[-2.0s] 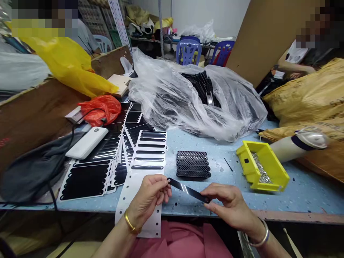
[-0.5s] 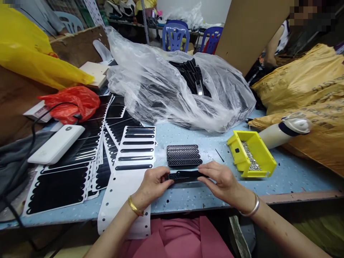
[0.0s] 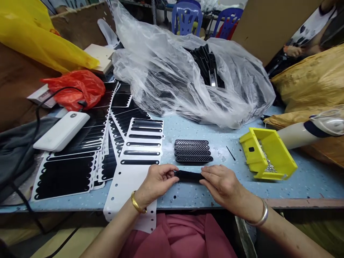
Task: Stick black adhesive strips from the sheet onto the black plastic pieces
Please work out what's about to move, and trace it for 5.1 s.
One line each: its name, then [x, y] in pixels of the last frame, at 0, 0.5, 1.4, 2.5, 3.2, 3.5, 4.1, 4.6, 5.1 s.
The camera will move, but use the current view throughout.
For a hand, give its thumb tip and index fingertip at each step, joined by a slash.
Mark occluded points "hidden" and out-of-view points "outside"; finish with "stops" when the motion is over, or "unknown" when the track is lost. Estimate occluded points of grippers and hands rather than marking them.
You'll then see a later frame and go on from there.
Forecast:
white backing sheet with black strips: [136, 172] [136, 172] [136, 172] [136, 172] [136, 172] [136, 172] [136, 172] [136, 172] [137, 188]
left hand: [178, 178]/[180, 172] [178, 178]/[180, 172] [179, 177]/[180, 172] [181, 171]/[179, 173] [180, 171]/[179, 172] [181, 171]/[179, 172] [181, 171]/[180, 172] [119, 161]/[118, 158] [110, 170]/[112, 171]
right hand: [204, 178]/[199, 176] [200, 178]/[197, 178] [200, 178]/[199, 182] [201, 179]/[197, 176] [203, 181]/[198, 172] [203, 181]/[199, 173] [214, 174]/[211, 175] [192, 198]/[183, 192] [157, 211]/[150, 205]

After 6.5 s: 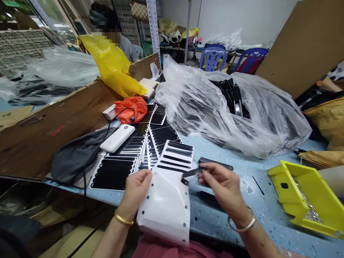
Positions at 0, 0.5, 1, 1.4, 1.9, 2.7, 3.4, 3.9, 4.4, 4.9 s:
black adhesive strip: [192, 173] [200, 178] [209, 185] [212, 179] [218, 175] [217, 183] [213, 185] stops
white backing sheet with black strips: [169, 189] [168, 185] [168, 177] stops
left hand: [153, 175]/[153, 177] [149, 170]/[151, 175] [196, 181]/[191, 192] [211, 176]/[207, 186] [219, 173]/[214, 181] [204, 182]/[204, 178] [204, 182]/[206, 178] [204, 182]/[205, 178] [204, 182]/[205, 179] [206, 175]/[205, 178]

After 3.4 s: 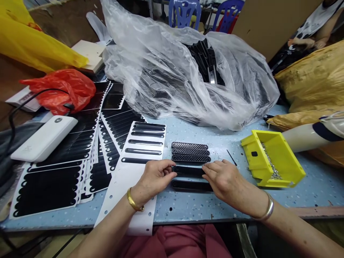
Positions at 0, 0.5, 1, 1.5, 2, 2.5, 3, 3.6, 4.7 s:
left hand: [176, 172]/[178, 167] [176, 172]/[178, 167] [177, 173]/[178, 168] [177, 164]/[177, 168] [179, 166]/[177, 168] stops
right hand: [206, 174]/[203, 176] [204, 176]/[204, 178] [210, 178]/[207, 182] [210, 178]/[207, 181] [203, 174]/[205, 178] [203, 173]/[199, 168] [204, 173]/[199, 169] [204, 175]/[199, 168] [209, 176]/[205, 165]

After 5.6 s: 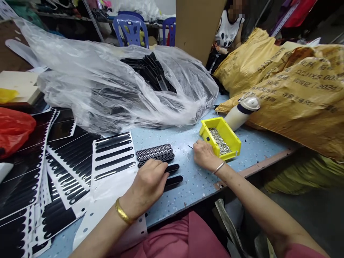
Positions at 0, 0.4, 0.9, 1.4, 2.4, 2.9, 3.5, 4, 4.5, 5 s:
black adhesive strip: [169, 169] [160, 171] [175, 168] [175, 168] [174, 168] [174, 168] [162, 172] [159, 175] stops
thin black pick tool: [191, 148] [188, 155] [188, 166] [183, 169] [181, 169] [192, 157] hidden hidden hidden hidden
left hand: [165, 171]/[170, 169] [135, 184]/[140, 178] [175, 170]/[178, 169] [175, 169]/[175, 171] [174, 169]/[175, 169] [174, 170]/[175, 169] [150, 173]/[156, 168] [144, 180]/[147, 175] [144, 181]/[146, 175] [141, 181]/[146, 176]
right hand: [199, 151]/[196, 152] [192, 156]/[190, 156] [192, 168]/[189, 171] [186, 172]/[181, 175] [185, 170]/[180, 172] [196, 156]/[196, 161] [174, 166]/[178, 171] [170, 170]/[176, 174] [164, 172]/[171, 176] [168, 171]/[176, 174]

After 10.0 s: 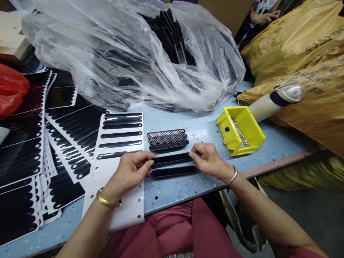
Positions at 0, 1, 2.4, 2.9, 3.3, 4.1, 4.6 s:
black adhesive strip: [171, 158] [171, 158] hidden hidden hidden [165, 167] [165, 167]
black adhesive strip: [117, 154] [117, 154] [117, 154] [117, 165] [121, 166] [164, 133] [162, 155]
white backing sheet with black strips: [116, 168] [116, 168] [120, 187] [119, 190] [97, 211] [101, 178] [73, 189]
left hand: [155, 161]/[158, 158] [155, 161]/[158, 158] [85, 165]/[91, 159] [89, 169]/[92, 172] [76, 180]/[81, 184] [53, 152]/[55, 152] [135, 147]/[139, 161]
right hand: [191, 153]/[195, 158] [189, 153]/[194, 157] [129, 167]/[127, 162] [129, 170]/[126, 168] [101, 182]/[99, 179] [186, 132]/[185, 130] [188, 163]/[179, 163]

